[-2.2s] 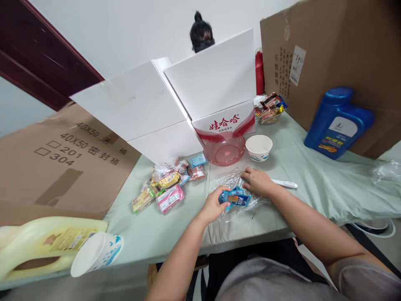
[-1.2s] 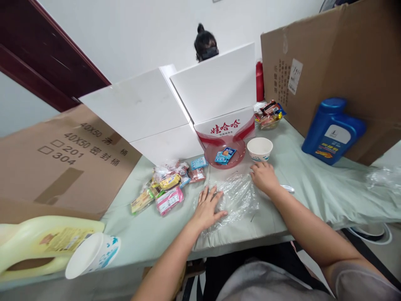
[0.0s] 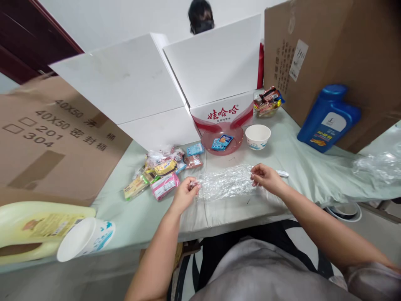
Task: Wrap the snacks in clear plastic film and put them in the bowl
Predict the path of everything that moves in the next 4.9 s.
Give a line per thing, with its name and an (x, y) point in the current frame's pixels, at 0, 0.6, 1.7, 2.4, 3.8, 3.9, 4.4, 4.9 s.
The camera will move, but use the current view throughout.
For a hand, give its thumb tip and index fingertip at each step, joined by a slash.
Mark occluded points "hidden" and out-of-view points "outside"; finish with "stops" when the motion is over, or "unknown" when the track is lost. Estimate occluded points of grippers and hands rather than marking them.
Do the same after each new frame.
clear plastic film: (226, 183) (227, 183) (223, 187) (234, 194) (246, 205) (248, 206) (233, 191) (233, 182)
left hand: (200, 187)/(197, 186) (201, 183)/(196, 174) (202, 195)/(198, 181) (204, 221)/(206, 211) (227, 194)/(230, 182) (229, 195)/(234, 185) (229, 204)/(237, 208) (225, 201)/(229, 192)
right hand: (250, 176)/(252, 174) (250, 168)/(247, 165) (241, 197)/(238, 177) (270, 203)/(266, 203) (271, 218)/(260, 218) (268, 219)/(258, 221) (227, 179)/(226, 179) (232, 170)/(227, 166)

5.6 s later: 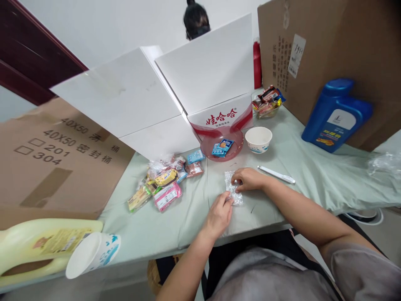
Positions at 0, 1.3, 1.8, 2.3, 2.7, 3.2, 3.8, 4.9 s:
clear plastic film: (234, 189) (230, 178) (228, 179) (228, 170) (259, 138) hidden hidden hidden
red-brown snack packet: (194, 169) (194, 169) (194, 169) (194, 169) (194, 169) (197, 169) (199, 168) (227, 176)
clear plastic film: (194, 169) (194, 169) (194, 169) (194, 169) (194, 169) (197, 169) (199, 168) (228, 172)
white utility knife: (276, 175) (276, 175) (276, 175) (276, 175) (276, 175) (276, 175) (274, 175) (272, 163)
left hand: (230, 206)/(236, 200) (227, 179)/(227, 173) (227, 181)/(229, 177) (222, 174)/(229, 174) (259, 140)/(262, 138) (204, 169)/(203, 161) (199, 177)/(202, 169) (229, 184)/(223, 173)
right hand: (236, 192)/(233, 186) (235, 175)/(233, 171) (233, 182)/(231, 181) (236, 172)/(234, 172) (235, 177)/(234, 176) (234, 178)/(233, 176) (263, 171)/(263, 166) (239, 171)/(236, 169)

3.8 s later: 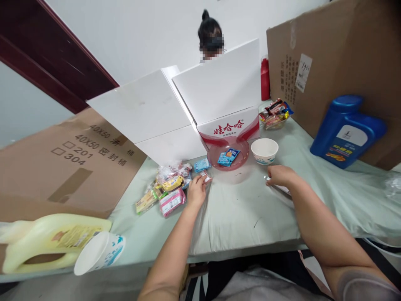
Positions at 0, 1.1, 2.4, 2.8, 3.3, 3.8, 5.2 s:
red-brown snack packet: (205, 176) (232, 186) (236, 185) (228, 183) (228, 181) (229, 184) (239, 159)
clear plastic film: (205, 176) (232, 182) (230, 187) (226, 184) (236, 189) (238, 190) (235, 202)
white utility knife: (279, 188) (276, 177) stops
left hand: (204, 185)/(207, 177) (233, 195)/(228, 182) (221, 186)/(223, 184) (212, 187)/(215, 182) (226, 196)/(229, 196) (226, 193)/(225, 181) (216, 207)/(214, 195)
right hand: (268, 184)/(269, 178) (244, 182)/(241, 180) (245, 177)/(243, 174) (242, 181)/(238, 181) (247, 189)/(247, 183) (244, 182)/(246, 173) (249, 194)/(248, 174)

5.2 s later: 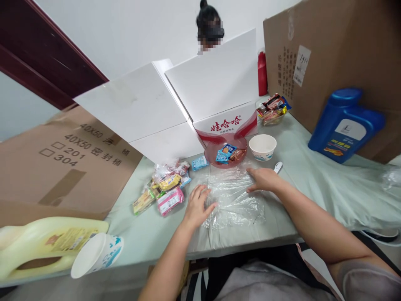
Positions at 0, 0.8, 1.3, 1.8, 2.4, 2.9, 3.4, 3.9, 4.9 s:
clear plastic film: (233, 199) (233, 204) (236, 211) (237, 216) (233, 208) (239, 219) (240, 224) (243, 229) (247, 231)
left hand: (215, 205)/(212, 193) (197, 237)/(202, 237) (202, 206)/(204, 205) (205, 210)/(206, 212) (202, 200)/(203, 201) (205, 207)/(207, 205) (210, 210)/(211, 205) (213, 215)/(210, 207) (216, 220)/(216, 219)
right hand: (247, 191)/(246, 171) (269, 232)/(265, 230) (262, 195)/(262, 198) (264, 227)/(255, 222) (264, 203)/(261, 205) (275, 201)/(268, 190) (269, 204)/(266, 192) (276, 202)/(275, 203) (285, 212)/(278, 208)

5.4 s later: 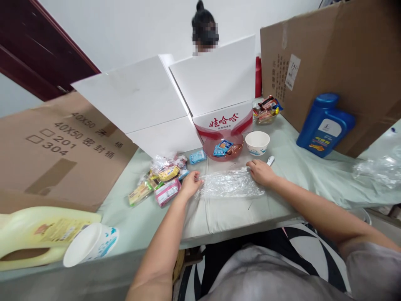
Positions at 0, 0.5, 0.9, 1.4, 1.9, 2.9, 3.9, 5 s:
clear plastic film: (228, 184) (218, 187) (220, 188) (228, 188) (232, 185) (227, 184) (227, 181) (233, 185)
left hand: (201, 179)/(199, 175) (199, 193)/(190, 186) (197, 205)/(198, 198) (223, 200)/(221, 184) (219, 201)/(215, 187) (197, 188)/(197, 185) (220, 192)/(214, 180) (222, 176)/(223, 174)
right hand: (252, 169)/(247, 165) (238, 188)/(233, 177) unknown

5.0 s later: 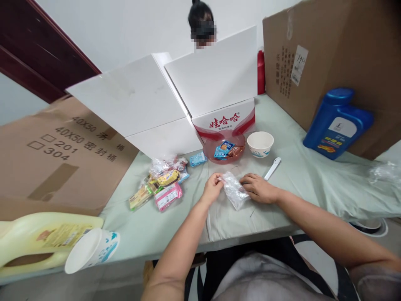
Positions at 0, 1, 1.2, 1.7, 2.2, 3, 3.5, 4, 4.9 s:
clear plastic film: (234, 190) (233, 188) (234, 191) (239, 187) (241, 188) (242, 187) (254, 138) (266, 144) (263, 145)
left hand: (223, 181)/(224, 178) (221, 176)/(219, 171) (225, 181)/(228, 179) (232, 191)/(239, 191) (231, 193)/(240, 185) (237, 195)/(239, 191) (247, 145)/(251, 145) (269, 143)/(262, 146) (206, 167)/(206, 161)
right hand: (245, 193)/(241, 193) (241, 210)/(235, 203) (242, 206)/(237, 198) (243, 199)/(245, 202) (245, 181)/(247, 180) (246, 184)/(247, 183) (249, 179)/(250, 181) (250, 181)/(250, 183) (262, 173)/(257, 171)

